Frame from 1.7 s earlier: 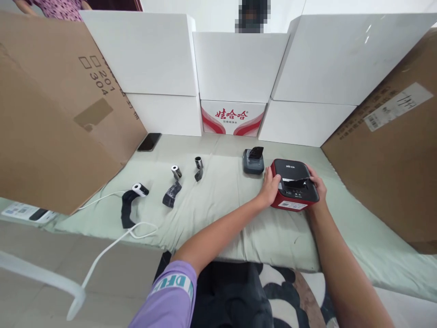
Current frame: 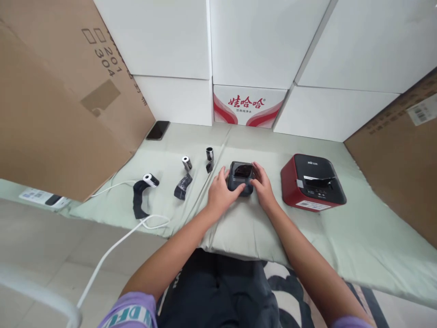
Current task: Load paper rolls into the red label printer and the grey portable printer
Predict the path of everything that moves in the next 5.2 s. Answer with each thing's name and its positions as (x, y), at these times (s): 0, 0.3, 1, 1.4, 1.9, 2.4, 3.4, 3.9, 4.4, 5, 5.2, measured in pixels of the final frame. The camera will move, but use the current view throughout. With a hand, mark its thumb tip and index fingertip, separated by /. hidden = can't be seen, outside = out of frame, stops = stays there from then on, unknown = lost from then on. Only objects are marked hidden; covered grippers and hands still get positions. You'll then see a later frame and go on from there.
paper roll with printed dark tail: (187, 164) (187, 164) (187, 164) (187, 164) (187, 164) (187, 164) (187, 164) (177, 161) (260, 154) (240, 168) (240, 169)
black-wrapped paper roll: hidden hidden hidden (243, 168) (243, 168) (242, 166) (192, 161) stops
right hand: (250, 180)/(252, 163) (248, 180)/(255, 160) (255, 177)/(257, 166) (252, 172)/(248, 164) (251, 169)/(247, 170) (250, 173)/(246, 167) (196, 157)/(190, 153) (183, 161)/(169, 159) (246, 156)/(239, 161) (243, 168)/(242, 162) (243, 167)/(242, 162)

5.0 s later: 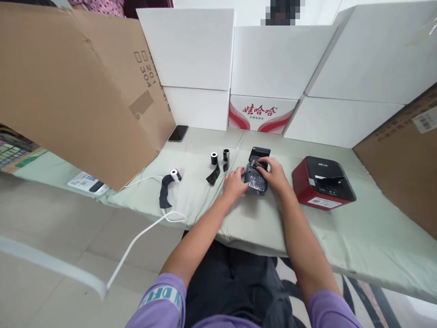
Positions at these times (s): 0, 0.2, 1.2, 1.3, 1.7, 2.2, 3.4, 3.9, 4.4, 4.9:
red label printer: (323, 183) (323, 183) (323, 183) (323, 183) (323, 183) (323, 183) (323, 183) (323, 183) (320, 191) (260, 174)
grey portable printer: (257, 176) (256, 175) (257, 179) (256, 179) (256, 179) (256, 179) (281, 154) (283, 156) stops
left hand: (249, 181)/(246, 169) (249, 181)/(245, 169) (243, 176)/(252, 168) (242, 176)/(252, 166) (241, 178)/(253, 170) (239, 176)/(248, 165) (242, 176)/(244, 164) (259, 178)/(262, 168) (311, 201)/(299, 174) (251, 184)/(243, 165)
right hand: (258, 167)/(257, 162) (258, 167)/(257, 162) (264, 170)/(261, 165) (264, 171)/(260, 163) (263, 172)/(258, 160) (266, 174)/(265, 166) (271, 159)/(294, 149) (340, 207)/(370, 197) (325, 206)/(341, 190) (269, 183)/(278, 169)

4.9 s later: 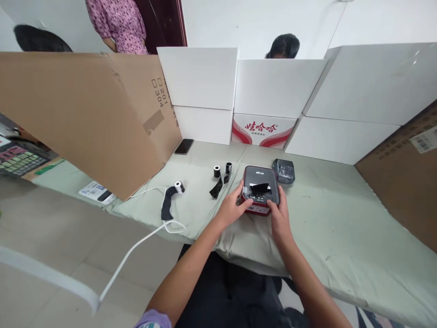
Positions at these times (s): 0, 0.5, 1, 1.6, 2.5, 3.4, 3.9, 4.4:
black-wrapped paper roll: (217, 171) (217, 171) (217, 171) (217, 171) (217, 171) (231, 164) (259, 185) (263, 189)
white paper roll with black tail: hidden hidden (260, 189) (260, 183) (199, 175) stops
left hand: (251, 200)/(244, 180) (245, 189)/(244, 179) (244, 189)/(246, 178) (254, 185)/(262, 186) (205, 178)/(202, 172) (238, 157)/(236, 150) (261, 186)/(268, 183) (270, 174)/(270, 175)
right hand: (269, 199)/(278, 185) (278, 183)/(276, 178) stops

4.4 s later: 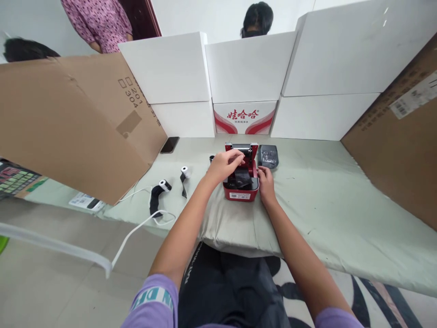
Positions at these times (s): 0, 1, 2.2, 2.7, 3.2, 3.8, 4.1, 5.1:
red label printer: (242, 177) (242, 178) (242, 180) (298, 175) (306, 164) stops
grey portable printer: (268, 157) (268, 157) (268, 157) (268, 157) (268, 157) (270, 155) (261, 158) (252, 171)
left hand: (245, 160)/(247, 161) (239, 176)/(246, 175) (228, 174)/(226, 161) unknown
right hand: (259, 169)/(257, 167) (254, 152)/(251, 156) (251, 172)/(252, 157) (312, 171)/(309, 156) (322, 158)/(318, 151) (330, 165)/(327, 162) (330, 164)/(328, 162) (260, 160)/(256, 158)

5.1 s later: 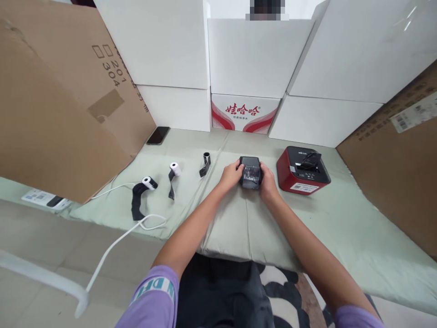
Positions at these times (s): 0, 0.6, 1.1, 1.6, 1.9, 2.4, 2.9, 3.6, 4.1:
grey portable printer: (250, 173) (232, 190) (232, 190) (233, 191) (233, 190) (234, 191) (234, 191) (234, 187) (234, 187)
left hand: (242, 164)/(243, 160) (224, 179)/(226, 174) (218, 186)/(224, 181) (216, 191)/(225, 184) (216, 191)/(226, 184) (215, 191)/(227, 182) (217, 188)/(226, 181) stops
right hand: (259, 163)/(254, 160) (241, 185)/(244, 176) (246, 174)/(246, 167) (248, 174)/(247, 169) (248, 174)/(247, 170) (248, 174)/(248, 170) (253, 180)/(254, 175) (247, 176)/(241, 172) (238, 184)/(239, 180)

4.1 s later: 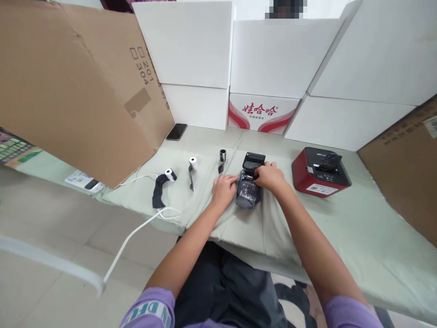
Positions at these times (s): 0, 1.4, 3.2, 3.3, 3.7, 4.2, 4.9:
paper roll with printed dark tail: (250, 175) (253, 177) (205, 158) stops
white paper roll with black tail: (193, 163) (193, 163) (222, 168) (246, 161) (259, 168) (255, 172) (252, 178)
left hand: (233, 183)/(240, 178) (243, 179)/(246, 173) unknown
right hand: (253, 182)/(254, 178) (258, 179)/(257, 176) (223, 167)/(220, 162) (245, 162)/(240, 158) (256, 169)/(254, 160) (251, 174)/(251, 169) (265, 164)/(265, 161)

